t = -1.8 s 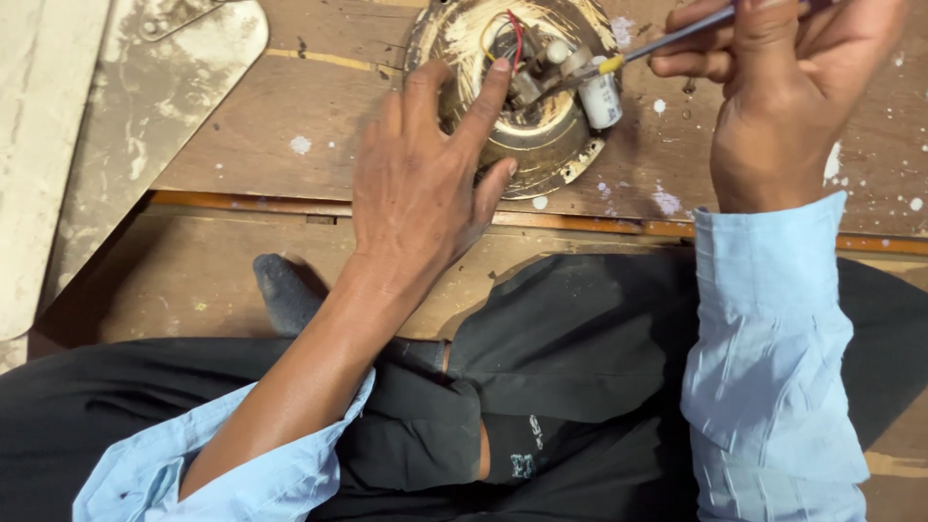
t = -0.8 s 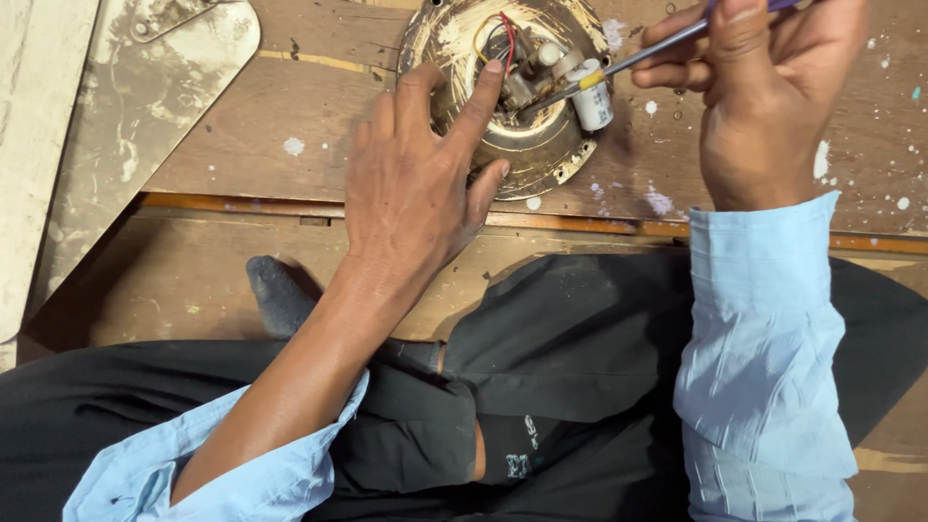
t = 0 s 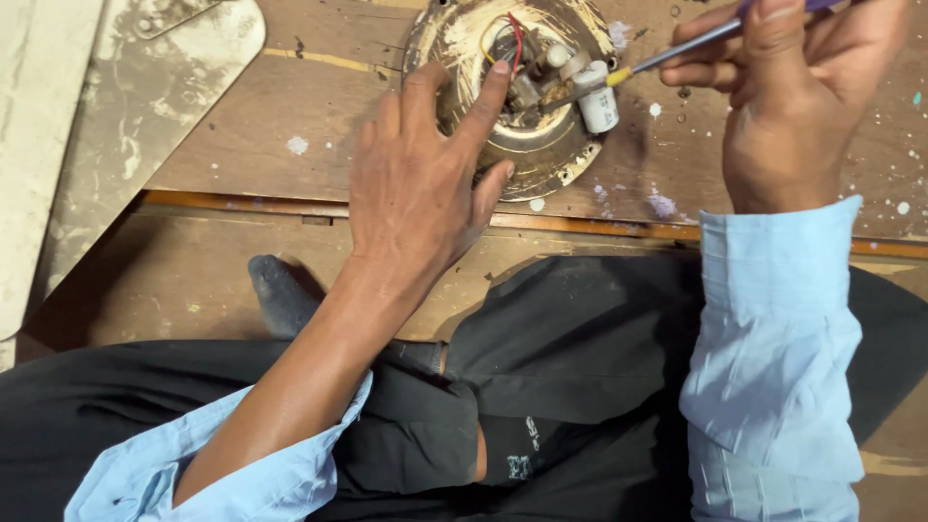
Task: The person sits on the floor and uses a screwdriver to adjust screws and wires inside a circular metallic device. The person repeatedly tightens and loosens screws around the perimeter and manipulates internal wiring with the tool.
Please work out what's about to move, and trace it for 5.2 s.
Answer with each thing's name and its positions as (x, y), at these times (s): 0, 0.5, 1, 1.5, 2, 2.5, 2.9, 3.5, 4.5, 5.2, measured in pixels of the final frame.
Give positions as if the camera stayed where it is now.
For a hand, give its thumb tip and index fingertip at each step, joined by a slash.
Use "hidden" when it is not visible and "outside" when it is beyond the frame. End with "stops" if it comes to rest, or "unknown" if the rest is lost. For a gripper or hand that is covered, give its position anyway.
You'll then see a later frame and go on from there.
purple-handled screwdriver: (722, 30) (695, 46) (703, 44) (731, 39) (697, 51) (730, 40) (741, 33) (713, 44) (697, 57) (740, 122)
right hand: (759, 28)/outside (752, 31)/outside (761, 37)/outside (763, 29)/outside (761, 37)/outside (761, 31)/outside (775, 35)/outside (763, 35)/outside (756, 45)/(779, 4) (778, 94)/(799, 88)

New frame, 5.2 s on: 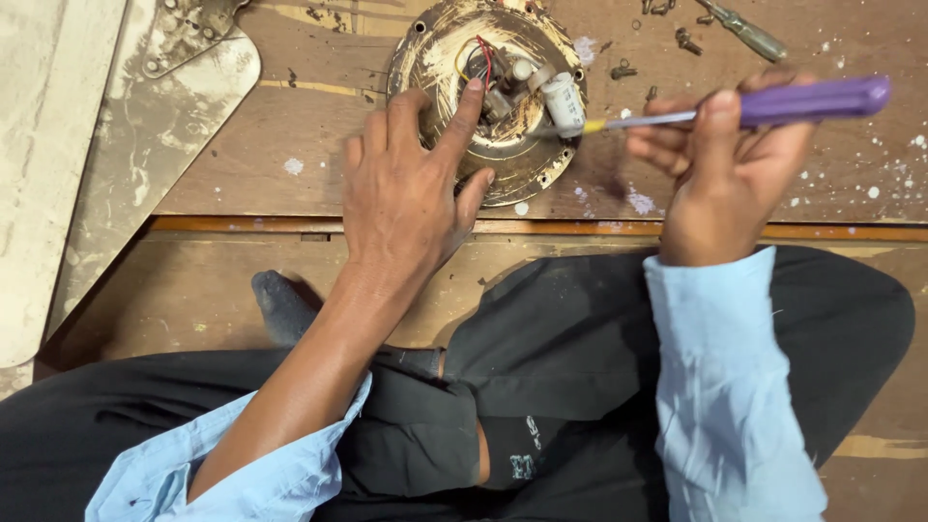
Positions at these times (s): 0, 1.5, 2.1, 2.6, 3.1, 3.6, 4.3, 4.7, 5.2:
purple-handled screwdriver: (693, 116) (677, 119) (671, 117) (708, 106) (665, 112) (658, 109) (651, 113) (651, 109) (676, 102)
right hand: (723, 88)/(743, 83) (701, 98)/(726, 89) (705, 96)/(728, 91) (722, 85)/(755, 69) (705, 88)/(733, 78) (698, 84)/(721, 77) (692, 85)/(719, 74) (690, 87)/(719, 76) (697, 83)/(725, 70)

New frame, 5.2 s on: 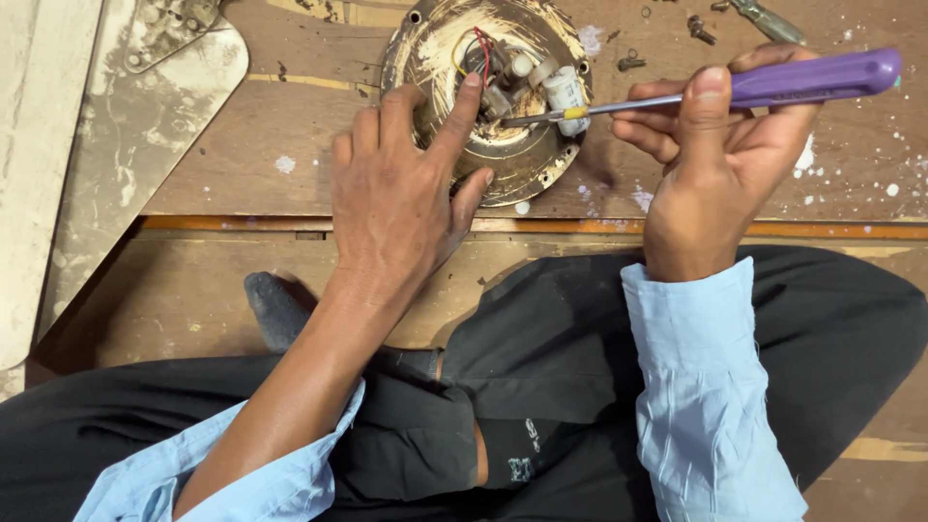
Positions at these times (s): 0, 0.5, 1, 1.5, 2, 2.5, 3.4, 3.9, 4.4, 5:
purple-handled screwdriver: (683, 99) (670, 101) (642, 107) (680, 104) (675, 112) (642, 121) (697, 104) (702, 101) (649, 107) (686, 100)
right hand: (706, 79)/(737, 64) (693, 72)/(722, 60) (690, 84)/(718, 64) (703, 84)/(733, 76) (693, 85)/(736, 68) (686, 87)/(735, 69) (716, 80)/(756, 66) (727, 69)/(763, 53) (693, 77)/(736, 59) (704, 80)/(748, 50)

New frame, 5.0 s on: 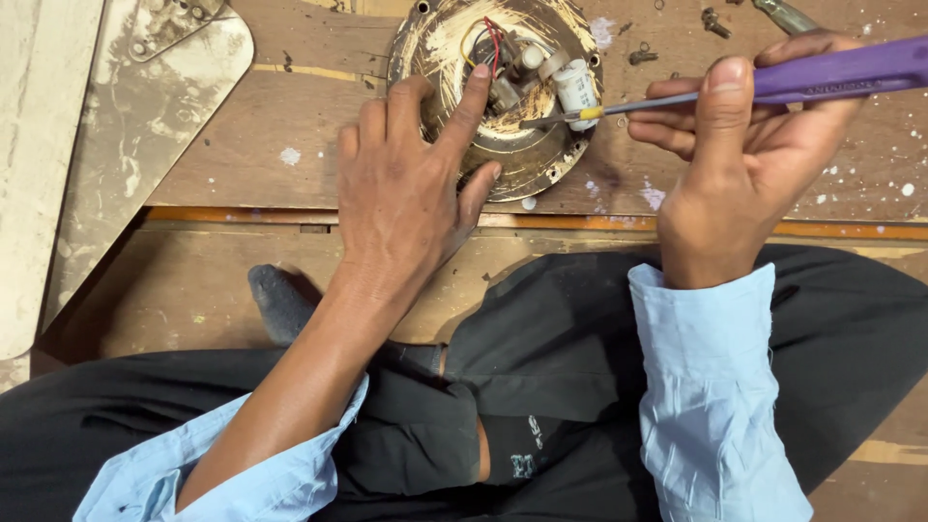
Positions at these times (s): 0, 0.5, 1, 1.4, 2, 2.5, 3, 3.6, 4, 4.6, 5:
purple-handled screwdriver: (700, 96) (667, 106) (684, 98) (694, 96) (665, 101) (710, 94) (692, 99) (701, 93) (708, 89) (664, 99) (653, 103)
right hand: (720, 74)/(766, 43) (708, 75)/(751, 56) (713, 79)/(751, 61) (716, 74)/(754, 56) (710, 69)/(758, 49) (730, 81)/(790, 50) (727, 71)/(770, 50) (726, 66)/(768, 47) (730, 61)/(789, 30) (698, 87)/(750, 63) (698, 80)/(739, 62)

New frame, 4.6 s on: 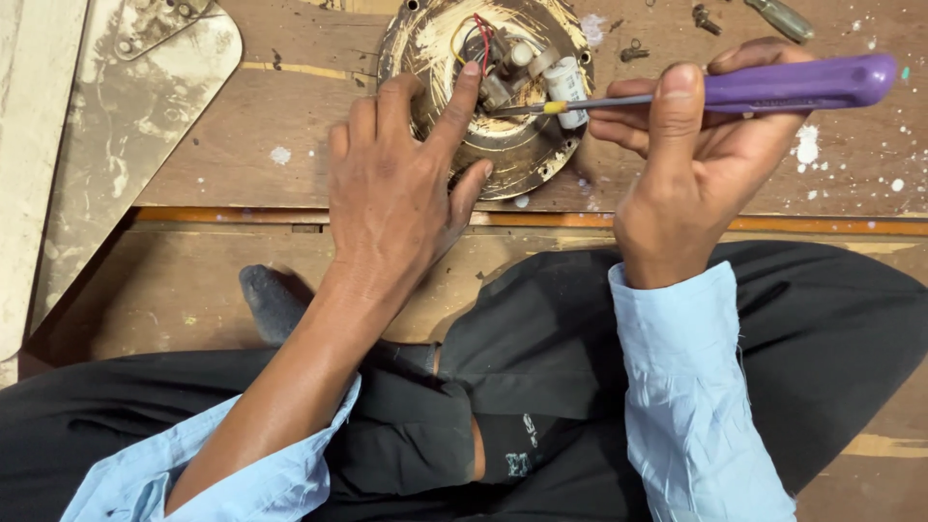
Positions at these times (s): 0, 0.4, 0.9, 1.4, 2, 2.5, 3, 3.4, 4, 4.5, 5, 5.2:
purple-handled screwdriver: (657, 99) (646, 103) (672, 94) (656, 99) (605, 183) (542, 233) (527, 235) (519, 214) (514, 208) (504, 204) (495, 220) (491, 205)
left hand: (485, 170)/(472, 63) (485, 172)/(472, 66) (483, 169)/(471, 67) (483, 172)/(470, 64) (475, 180)/(426, 67) (464, 183)/(441, 114) (457, 180)/(412, 81) (469, 178)/(450, 115) (468, 171)/(452, 112) (469, 170)/(455, 106) (467, 170)/(453, 111) (463, 161)/(456, 109)
right hand: (692, 87)/(743, 63) (691, 79)/(732, 61) (700, 75)/(755, 52) (686, 73)/(736, 62) (636, 180)/(716, 210) (561, 273)/(573, 235) (545, 273)/(554, 239) (538, 271)/(551, 237) (550, 284)/(536, 207) (523, 265)/(524, 191) (523, 303)/(519, 221) (516, 292)/(520, 224)

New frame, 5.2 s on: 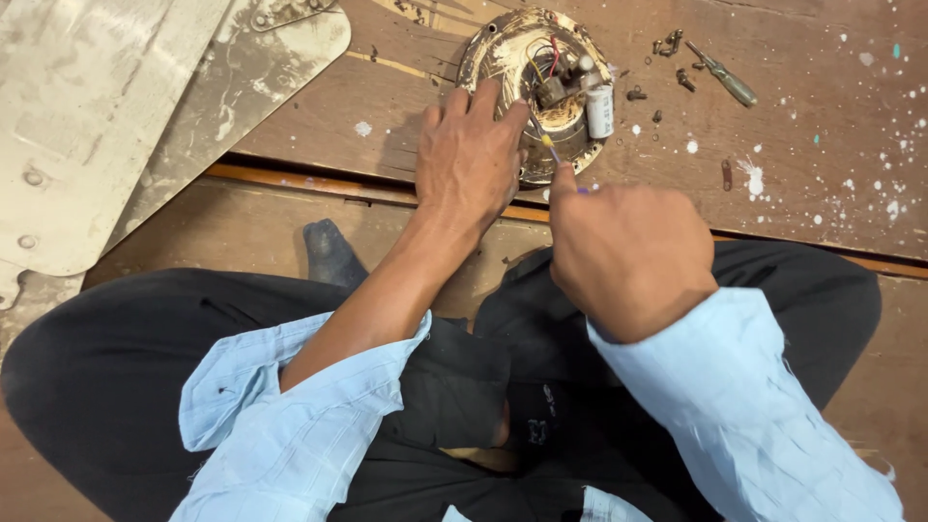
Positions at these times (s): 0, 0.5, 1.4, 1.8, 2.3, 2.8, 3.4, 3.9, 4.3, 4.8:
left hand: (517, 151)/(521, 110) (523, 152)/(521, 103) (521, 147)/(521, 102) (525, 145)/(525, 101) (523, 150)/(524, 100) (519, 146)/(521, 103) (519, 132)/(523, 99) (518, 144)/(521, 107) (519, 140)/(523, 104) (519, 151)/(521, 103)
right hand: (579, 229)/(576, 187) (588, 215)/(580, 157) (575, 212)/(577, 168) (584, 220)/(579, 166) (585, 237)/(576, 173) (583, 230)/(571, 165) stops

